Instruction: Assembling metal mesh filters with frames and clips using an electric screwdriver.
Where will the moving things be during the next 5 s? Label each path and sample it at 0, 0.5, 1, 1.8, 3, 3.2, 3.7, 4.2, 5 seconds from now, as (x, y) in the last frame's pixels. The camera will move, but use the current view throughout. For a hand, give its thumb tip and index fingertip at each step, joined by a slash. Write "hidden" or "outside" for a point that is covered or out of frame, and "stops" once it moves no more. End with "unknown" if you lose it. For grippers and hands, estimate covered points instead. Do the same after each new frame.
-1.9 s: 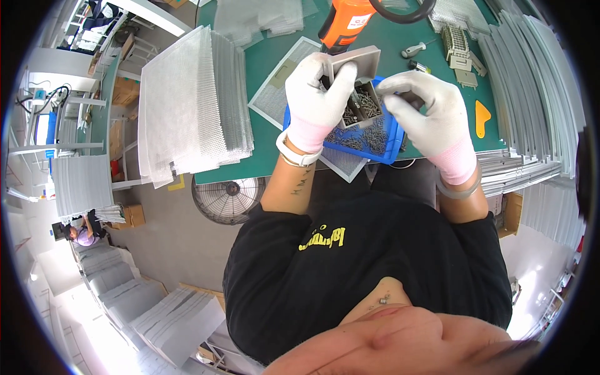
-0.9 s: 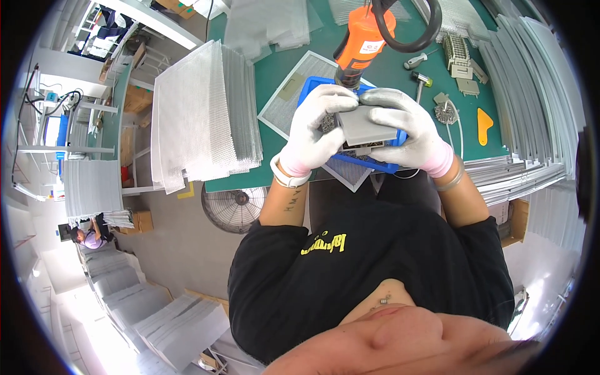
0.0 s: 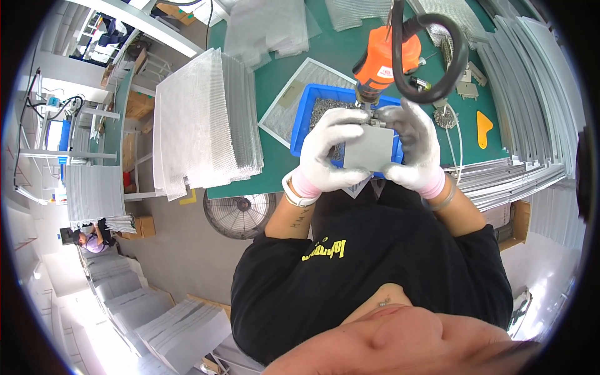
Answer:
orange electric screwdriver with gray screw feeder: (372, 94) (374, 103) (364, 113) (365, 108) (357, 94) (353, 94) (362, 94) (380, 95) (396, 88)
left hand: (367, 175)/(360, 128) (367, 177)/(360, 150) (338, 178)/(336, 151) (321, 163)/(331, 141) (326, 147)/(331, 122) (320, 149)/(325, 121) (323, 147)/(330, 122) (342, 149)/(351, 125) (355, 129)/(363, 112)
right hand: (384, 180)/(399, 99) (380, 185)/(395, 120) (385, 190)/(374, 145) (397, 202)/(382, 186) (375, 161)/(374, 151) (387, 141)/(384, 133) (367, 157)/(360, 150) (387, 163)/(376, 157) (369, 150)/(358, 125)

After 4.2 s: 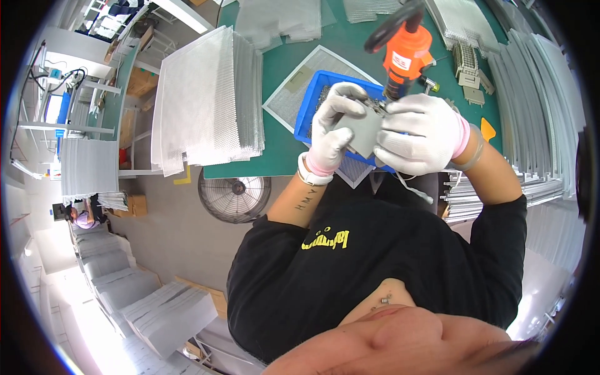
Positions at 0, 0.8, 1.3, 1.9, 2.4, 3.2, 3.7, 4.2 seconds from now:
orange electric screwdriver with gray screw feeder: (394, 86) (415, 79) (403, 74) (405, 80) (407, 79) (407, 34) (453, 12) hidden
blue tray of screws: (328, 108) (328, 108) (328, 108) (328, 108) (328, 108) (328, 108) (328, 108) (354, 118)
left hand: (351, 135)/(360, 113) (365, 117)/(374, 101) (399, 160)/(376, 109) (363, 118)/(373, 105) (363, 122)/(365, 104) (392, 83)/(347, 30) (348, 74)/(348, 60) (307, 115)/(299, 107)
right hand: (394, 154)/(385, 146) (377, 139)/(369, 112) (390, 105)/(387, 96) (388, 142)/(393, 113) (402, 139)/(402, 111) (445, 48)/(453, 4) unknown

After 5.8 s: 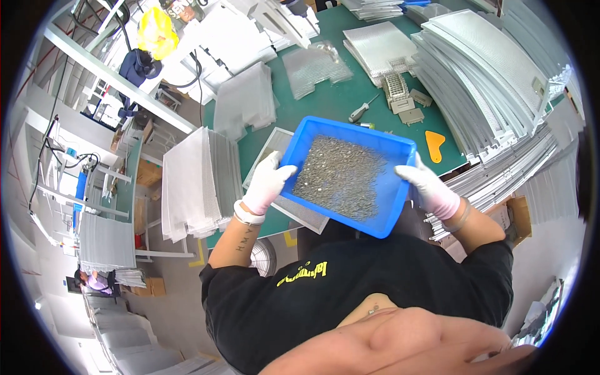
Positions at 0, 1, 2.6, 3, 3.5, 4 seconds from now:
screw-covered magnet with white ties: hidden (397, 173) (394, 145) (379, 137) (313, 161) (297, 166)
left hand: (292, 166)/(289, 163) (394, 195)/(404, 172) (393, 149)/(393, 137) (385, 142)/(385, 128) (299, 137)/(319, 134) (295, 154)/(299, 129)

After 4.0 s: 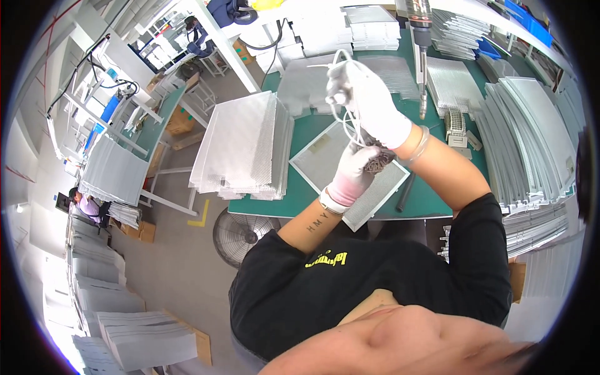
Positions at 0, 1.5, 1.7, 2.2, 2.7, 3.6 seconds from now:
framed metal mesh filter: (333, 164) (333, 164) (333, 164) (352, 169) (345, 186) (356, 204)
left hand: (374, 146)/(382, 126) outside outside outside (330, 204)/(316, 184) (344, 155)/(337, 149)
right hand: (352, 62)/(335, 71) (406, 197)/(406, 183) (410, 196)/(411, 182) (391, 190)/(389, 174) (387, 213)/(391, 201) (428, 154)/(433, 153)

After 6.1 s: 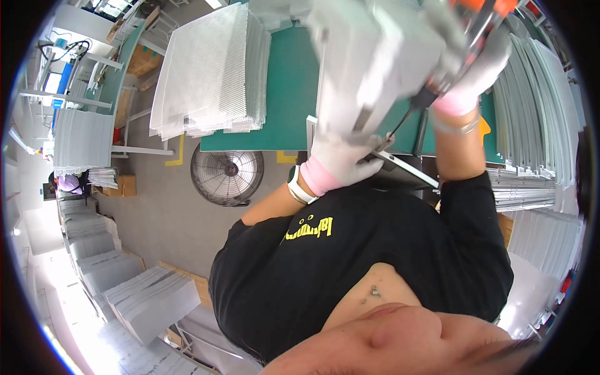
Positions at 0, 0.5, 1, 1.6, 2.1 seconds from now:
framed metal mesh filter: (394, 164) (380, 86) (390, 70) (348, 47) (354, 44)
left hand: (376, 159)/(376, 142) outside outside (419, 100)/(406, 62) (437, 91)/(423, 83)

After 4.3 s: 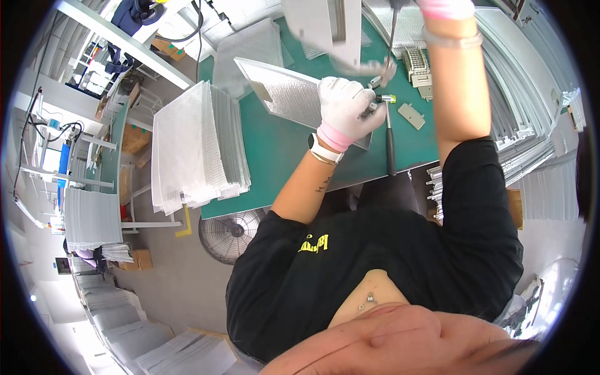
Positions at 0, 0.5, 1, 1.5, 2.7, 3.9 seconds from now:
orange electric screwdriver with gray screw feeder: (352, 23) (332, 25) outside outside stops
framed metal mesh filter: (298, 98) (283, 106) (246, 152) (333, 146) (519, 56) hidden
notched metal mesh sheet: (183, 145) (183, 145) (183, 145) hidden (163, 77) (312, 141)
notched fine mesh sheet: (244, 49) (244, 49) (244, 49) (244, 49) (244, 49) (244, 61)
left hand: (378, 106)/(371, 99) (355, 131)/(347, 128) (210, 187)/(230, 143) (195, 154)/(227, 100) (224, 183)/(211, 161) (325, 160)/(304, 140)

